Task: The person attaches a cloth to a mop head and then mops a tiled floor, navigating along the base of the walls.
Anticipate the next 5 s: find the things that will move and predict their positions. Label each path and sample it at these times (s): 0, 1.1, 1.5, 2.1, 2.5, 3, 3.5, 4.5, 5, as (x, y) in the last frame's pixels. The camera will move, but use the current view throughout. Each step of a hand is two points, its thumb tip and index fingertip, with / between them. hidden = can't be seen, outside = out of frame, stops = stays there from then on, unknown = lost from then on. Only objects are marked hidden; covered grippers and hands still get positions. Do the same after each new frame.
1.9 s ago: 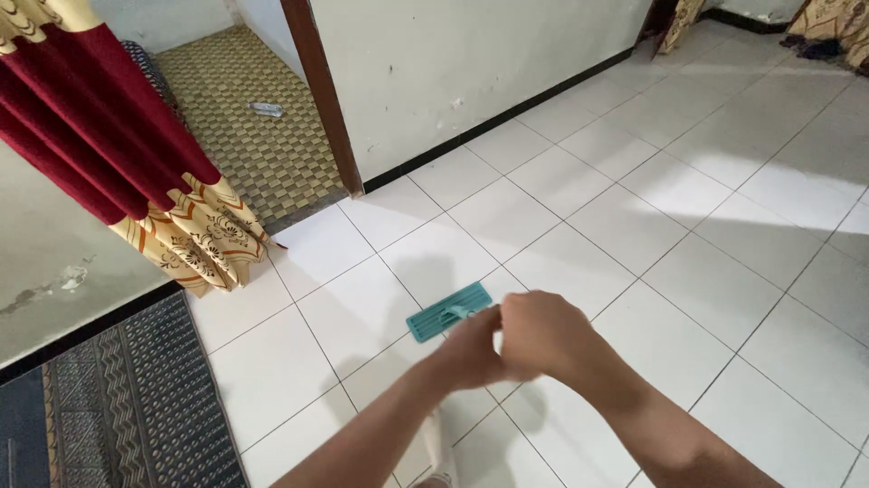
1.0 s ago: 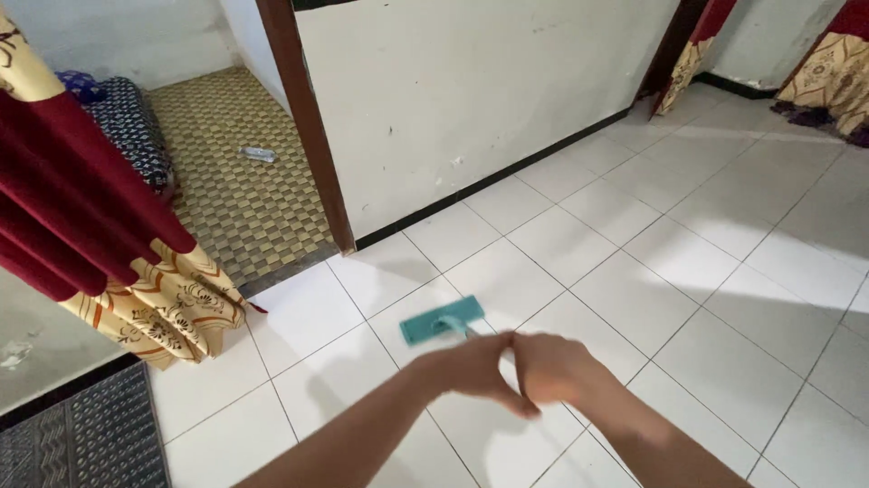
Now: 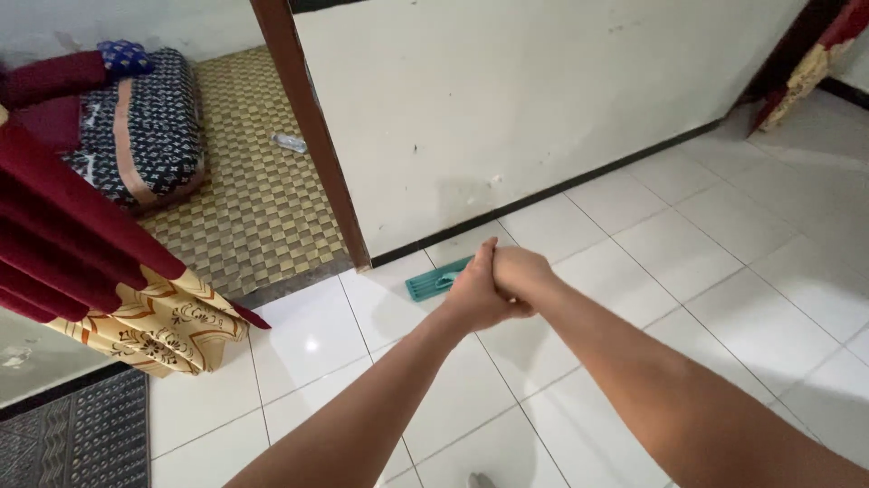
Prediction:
teal flat mop: (443, 281) (360, 225) (354, 185) (352, 186) (329, 147) (277, 165) (295, 145) (274, 143) (341, 153)
left hand: (533, 316)/(488, 239) (362, 283)/(362, 214) (327, 240)/(339, 195) (250, 189)/(288, 144) (250, 130)/(285, 108) (233, 143)/(274, 102) (243, 136)/(278, 151) (167, 165)/(249, 153) (206, 167)/(259, 141)
right hand: (485, 297)/(493, 302) (377, 245)/(365, 248) (330, 189)/(313, 227) (295, 195)/(282, 203) (300, 142)/(291, 151) (280, 153)/(281, 157) (298, 202)/(318, 200) (243, 190)/(248, 196) (336, 191)/(333, 199)

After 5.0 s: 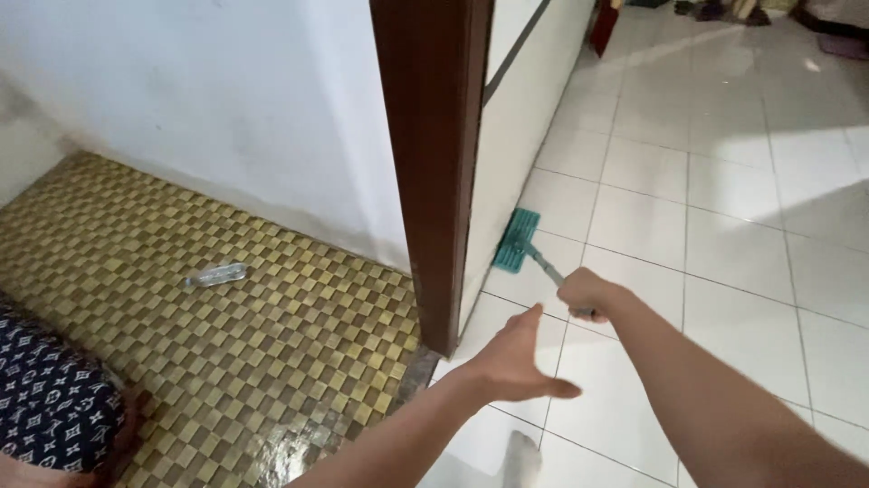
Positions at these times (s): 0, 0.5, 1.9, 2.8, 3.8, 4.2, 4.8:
teal flat mop: (524, 247) (497, 330) (524, 320) (604, 400) outside outside outside
left hand: (581, 396)/(535, 301) outside/(554, 408) outside/(538, 387) outside outside outside outside
right hand: (571, 294)/(573, 305) (561, 478)/(555, 463) (545, 403)/(548, 409) outside outside outside outside

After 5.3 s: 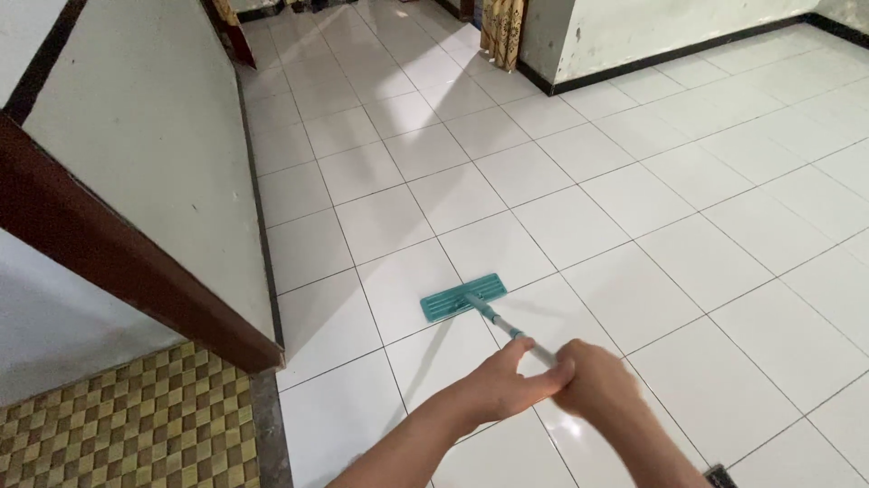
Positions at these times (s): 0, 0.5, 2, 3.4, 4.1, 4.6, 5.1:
teal flat mop: (472, 300) (445, 202) (504, 109) (558, 123) (582, 128) (591, 89) (569, 94)
left hand: (574, 378)/(524, 348) (503, 236)/(471, 222) (572, 76)/(552, 86) (623, 99)/(628, 139) (689, 103)/(638, 128) (695, 63)/(642, 96) (654, 104)/(643, 72)
right hand: (563, 386)/(566, 388) (466, 250)/(476, 245) (538, 147)/(545, 148) (609, 154)/(606, 166) (669, 172)/(664, 182) (640, 139)/(643, 138) (601, 131)/(587, 121)

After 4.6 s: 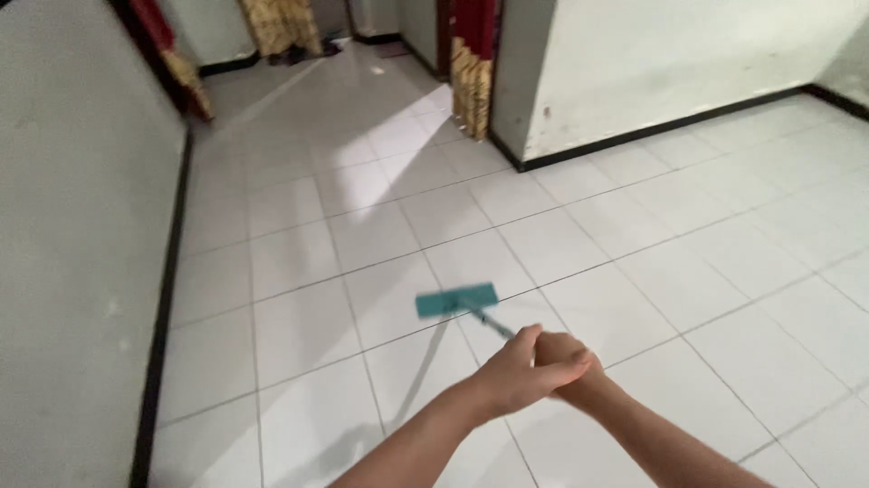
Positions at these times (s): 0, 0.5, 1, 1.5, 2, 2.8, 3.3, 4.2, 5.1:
teal flat mop: (464, 304) (462, 270) (437, 171) (422, 146) (440, 103) (432, 98) (393, 121) (382, 106) (338, 89)
left hand: (587, 353)/(533, 334) (537, 374)/(544, 281) (489, 200)/(486, 161) (491, 133)/(487, 93) (492, 93)/(493, 62) (483, 108)/(457, 106) (465, 119)/(441, 122) (428, 72)/(413, 108) (372, 65)/(365, 94)
right hand: (544, 372)/(550, 370) (499, 335)/(486, 311) (478, 207)/(457, 193) (484, 149)/(477, 139) (490, 118)/(482, 111) (485, 101)/(487, 101) (429, 123)/(430, 127) (425, 125)/(424, 126) (399, 82)/(390, 87)

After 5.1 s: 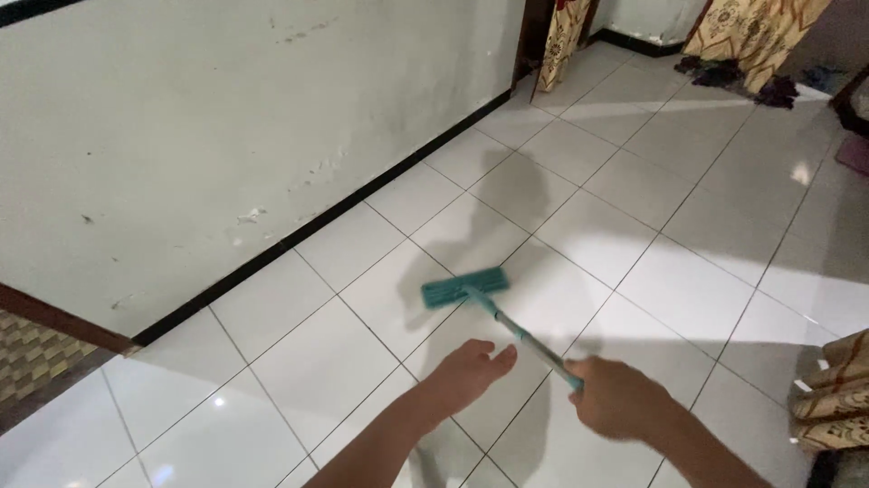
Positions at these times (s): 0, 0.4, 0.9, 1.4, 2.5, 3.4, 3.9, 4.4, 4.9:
teal flat mop: (474, 291) (458, 208) (481, 213) (512, 162) (673, 227) (672, 177) (690, 204) (720, 210) (829, 232)
left hand: (513, 350)/(485, 350) (520, 261)/(504, 268) (543, 243)/(525, 242) (581, 248)/(563, 215) (761, 259)/(721, 231) (730, 208)/(714, 205) (747, 257)/(732, 250) (761, 263)/(713, 222) outside
right hand: (571, 396)/(568, 369) (485, 281)/(490, 286) (600, 266)/(588, 257) (575, 220)/(573, 222) (804, 232)/(780, 229) (773, 177)/(769, 181) (800, 231)/(768, 227) (787, 212)/(772, 216) outside

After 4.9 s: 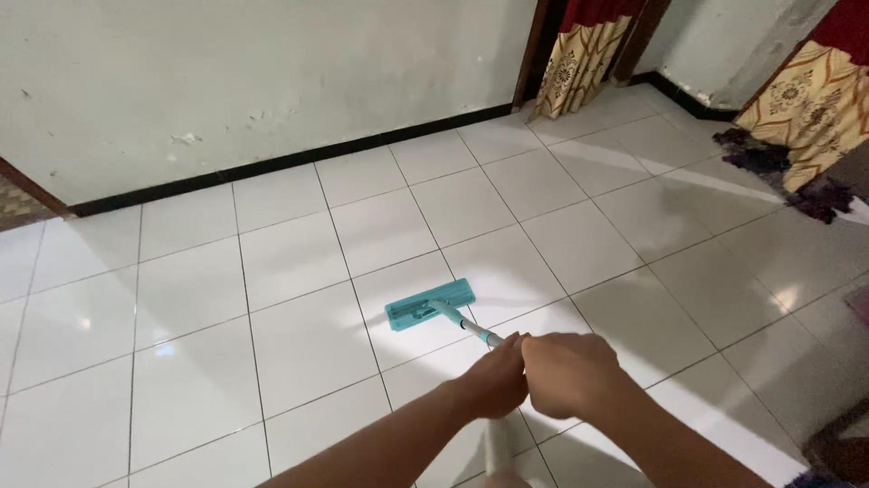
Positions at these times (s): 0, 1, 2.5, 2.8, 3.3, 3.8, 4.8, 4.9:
teal flat mop: (439, 306) (549, 230) (519, 132) (517, 106) (602, 124) (635, 124) (532, 29) (532, 30)
left hand: (528, 374)/(536, 356) (605, 290)/(607, 276) (541, 206)/(540, 204) (535, 182)/(533, 179) (682, 180)/(663, 186) (704, 184)/(692, 188) (563, 78)/(562, 78) (560, 79)/(559, 79)
right hand: (555, 383)/(556, 379) (666, 266)/(665, 265) (550, 164)/(549, 157) (540, 144)/(537, 136) (718, 144)/(697, 149) (747, 157)/(734, 161) (582, 48)/(579, 51) (584, 43)/(582, 48)

